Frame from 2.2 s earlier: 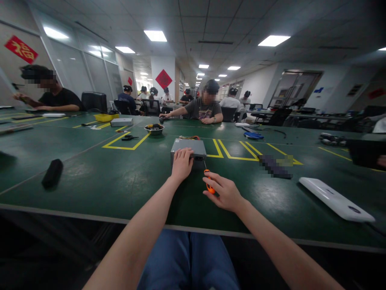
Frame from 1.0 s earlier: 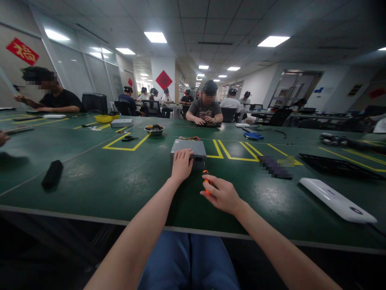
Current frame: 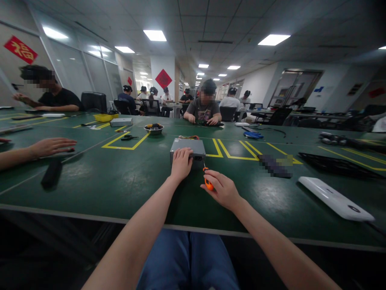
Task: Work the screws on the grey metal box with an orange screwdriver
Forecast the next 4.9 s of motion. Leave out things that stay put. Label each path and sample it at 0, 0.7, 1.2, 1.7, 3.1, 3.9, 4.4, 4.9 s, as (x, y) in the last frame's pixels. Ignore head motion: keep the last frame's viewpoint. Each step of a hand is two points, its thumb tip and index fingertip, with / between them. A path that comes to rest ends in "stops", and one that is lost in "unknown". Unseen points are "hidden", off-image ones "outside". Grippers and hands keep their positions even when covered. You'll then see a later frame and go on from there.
orange and black screwdriver: (207, 176) (200, 175) (195, 176) stops
right hand: (199, 186)/(199, 177) (196, 185)/(192, 178) (190, 194)/(184, 184) (190, 192)/(184, 182) (188, 190)/(188, 181) (188, 189)/(188, 179) (187, 192)/(187, 182) (188, 190)/(188, 182)

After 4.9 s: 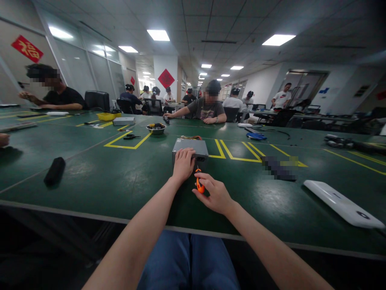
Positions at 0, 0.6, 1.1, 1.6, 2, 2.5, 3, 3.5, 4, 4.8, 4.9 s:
orange and black screwdriver: (199, 176) (196, 178) (197, 176) (198, 177) (202, 177) (203, 176) (214, 177) (214, 174) (209, 176) stops
right hand: (190, 192)/(191, 184) (189, 195)/(188, 181) (190, 192)/(186, 180) (192, 189)/(188, 181) (193, 184)/(195, 179) (196, 178)/(198, 179) (208, 180)/(209, 179) (207, 177)/(207, 173) (203, 186)/(200, 179) (202, 192)/(199, 185) (204, 192)/(199, 183)

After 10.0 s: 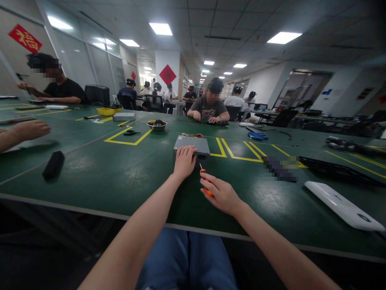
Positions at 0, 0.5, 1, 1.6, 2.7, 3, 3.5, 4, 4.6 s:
right hand: (199, 190)/(195, 183) (194, 194)/(191, 183) (194, 186)/(194, 176) (194, 190)/(191, 179) (192, 192)/(189, 179) (192, 191)/(195, 182) (192, 191)/(194, 181) (190, 193)/(189, 183) (190, 193)/(188, 181)

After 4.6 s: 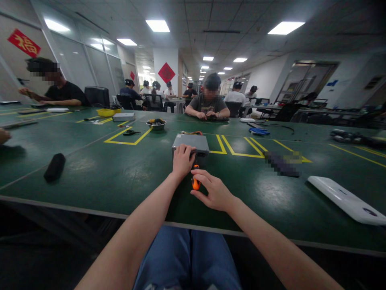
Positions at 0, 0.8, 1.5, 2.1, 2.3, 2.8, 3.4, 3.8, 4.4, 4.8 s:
orange and black screwdriver: (196, 173) (197, 173) (195, 173) (196, 174) (198, 173) (200, 173) (198, 171) (199, 173) (213, 174) (213, 173)
right hand: (188, 191)/(186, 179) (189, 190)/(187, 180) (188, 191)/(184, 179) (189, 191)/(185, 179) (188, 190)/(190, 177) (187, 192)/(191, 176) (191, 192)/(190, 176) (191, 195)/(191, 181) (205, 188)/(206, 179) (204, 188)/(205, 180)

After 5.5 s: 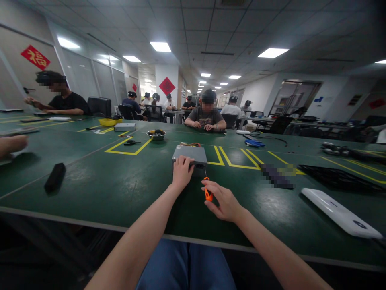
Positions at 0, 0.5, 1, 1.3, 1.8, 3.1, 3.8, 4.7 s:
right hand: (201, 202)/(198, 189) (199, 205)/(199, 191) (198, 205)/(197, 190) (196, 204)/(198, 192) (197, 203)/(198, 191) (196, 205)/(191, 193) (196, 205)/(196, 197) (195, 206)/(191, 196)

